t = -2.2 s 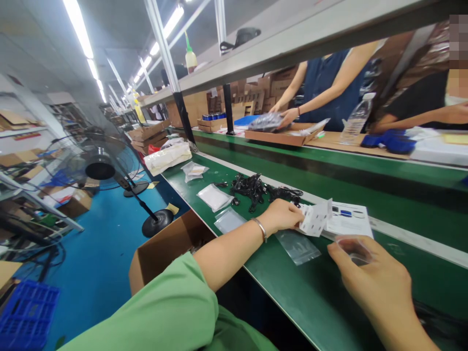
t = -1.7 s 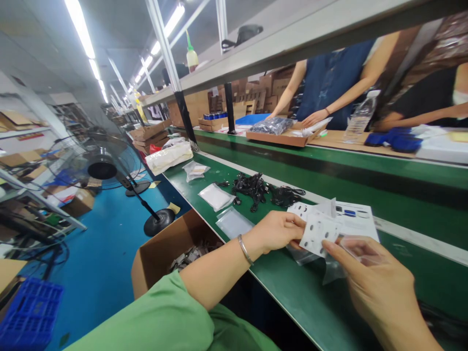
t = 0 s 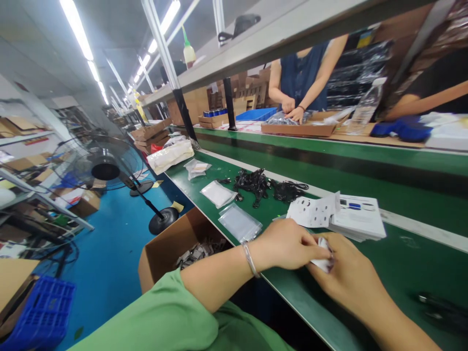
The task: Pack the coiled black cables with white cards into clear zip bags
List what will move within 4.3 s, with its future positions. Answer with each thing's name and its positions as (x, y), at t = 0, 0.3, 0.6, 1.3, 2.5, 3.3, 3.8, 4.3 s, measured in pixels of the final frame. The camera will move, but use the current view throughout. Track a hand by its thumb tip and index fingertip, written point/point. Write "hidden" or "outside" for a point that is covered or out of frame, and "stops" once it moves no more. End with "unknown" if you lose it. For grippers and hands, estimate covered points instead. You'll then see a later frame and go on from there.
clear zip bag: (324, 257) (332, 256) (350, 246) (335, 252) (330, 257) (318, 265) (251, 252) hidden
white printed card: (322, 255) (335, 253) (355, 244) (338, 252) (331, 253) (319, 269) (253, 253) hidden
coiled black cable: hidden hidden hidden (313, 228) (332, 259) (312, 268) (245, 253) hidden
right hand: (310, 254)/(311, 249) (320, 253)/(322, 245) (330, 243)/(335, 241) (317, 247)/(319, 242) (315, 254)/(318, 254) (315, 238)/(315, 248) (301, 249)/(295, 254) (298, 247)/(295, 255)

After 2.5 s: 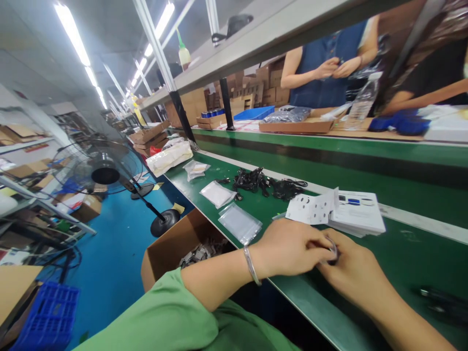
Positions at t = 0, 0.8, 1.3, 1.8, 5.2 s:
clear zip bag: (331, 253) (318, 262) (251, 251) hidden hidden
white printed card: (331, 250) (320, 266) (253, 252) hidden hidden
coiled black cable: (333, 255) (313, 265) (245, 253) hidden hidden
clear zip bag: hidden hidden hidden (245, 222) (315, 238)
left hand: (336, 253)/(332, 251) (324, 248)/(310, 238) (257, 240)/(252, 240) (257, 237)/(249, 236) (317, 238)/(303, 227)
right hand: (315, 251)/(318, 251) (315, 235)/(315, 245) (301, 247)/(296, 252) (298, 245)/(295, 253) unknown

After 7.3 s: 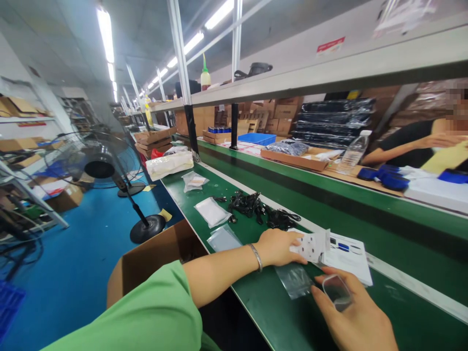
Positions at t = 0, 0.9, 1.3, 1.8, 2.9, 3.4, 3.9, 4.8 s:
clear zip bag: (337, 292) (337, 295) (342, 297) (337, 295) (329, 301) (316, 297) (334, 291) (318, 292)
white printed card: (310, 247) (315, 250) (307, 266) (302, 280) (309, 280) (310, 281) (335, 290) (318, 290)
left hand: (308, 264)/(303, 236) (297, 255)/(296, 250) (311, 295)/(308, 280) (314, 261)/(317, 266) (310, 267)/(304, 264) (315, 280)/(305, 284) (285, 238)/(280, 244) (258, 234)/(259, 224)
right hand: (314, 283)/(320, 273) (317, 271)/(322, 264) (315, 272)/(325, 268) (306, 275)/(315, 271) (309, 289)/(305, 273) (306, 294)/(298, 276) (311, 282)/(316, 277) (304, 283)/(304, 276)

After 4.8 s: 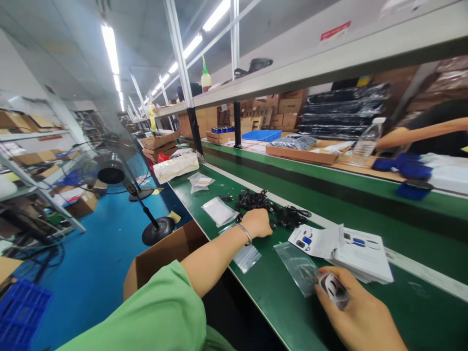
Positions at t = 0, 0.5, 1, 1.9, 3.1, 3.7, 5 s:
clear zip bag: (333, 290) (345, 288) (338, 296) (338, 292) (316, 299) (301, 321) hidden
white printed card: (333, 288) (345, 286) (340, 299) (334, 291) (315, 299) (300, 323) hidden
coiled black cable: (269, 223) (313, 250) (322, 280) (339, 286) (316, 299) (301, 323) hidden
left hand: (267, 231)/(267, 222) (339, 272)/(311, 249) (318, 291)/(331, 290) (345, 290)/(345, 277) (324, 282)/(300, 267) (309, 299)/(294, 297) (234, 228)/(231, 229)
right hand: (318, 281)/(318, 274) (324, 278)/(325, 267) (319, 283)/(313, 272) (320, 285)/(314, 273) (314, 265)/(326, 287) (306, 287)/(308, 314) unknown

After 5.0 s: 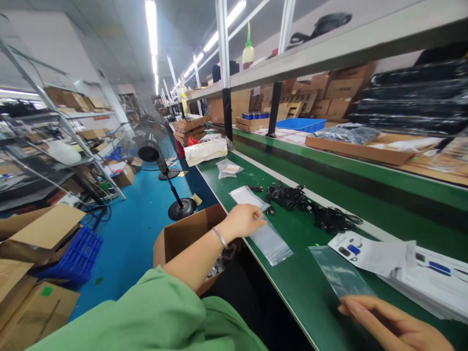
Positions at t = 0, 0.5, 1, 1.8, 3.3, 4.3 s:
clear zip bag: (341, 276) (341, 276) (339, 274) (347, 288) (346, 292) (391, 318)
left hand: (265, 220)/(260, 220) (280, 222)/(278, 225) (348, 306)/(333, 296) (360, 309)/(359, 298) (339, 288)/(336, 285) (380, 295)/(370, 270)

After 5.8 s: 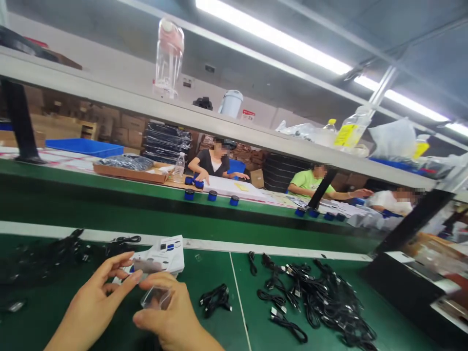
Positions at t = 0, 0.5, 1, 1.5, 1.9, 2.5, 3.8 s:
clear zip bag: hidden (168, 288) (170, 289) (173, 291) (180, 283) (167, 301) (161, 295)
white printed card: (148, 263) (148, 262) (155, 262) (154, 262) (162, 275) (146, 292) (152, 275)
left hand: (141, 270)/(134, 260) (148, 288)/(153, 269) (147, 281)/(158, 273) (157, 275)/(160, 269) (165, 280)/(157, 294) (155, 274)/(153, 276) (157, 275)/(145, 292)

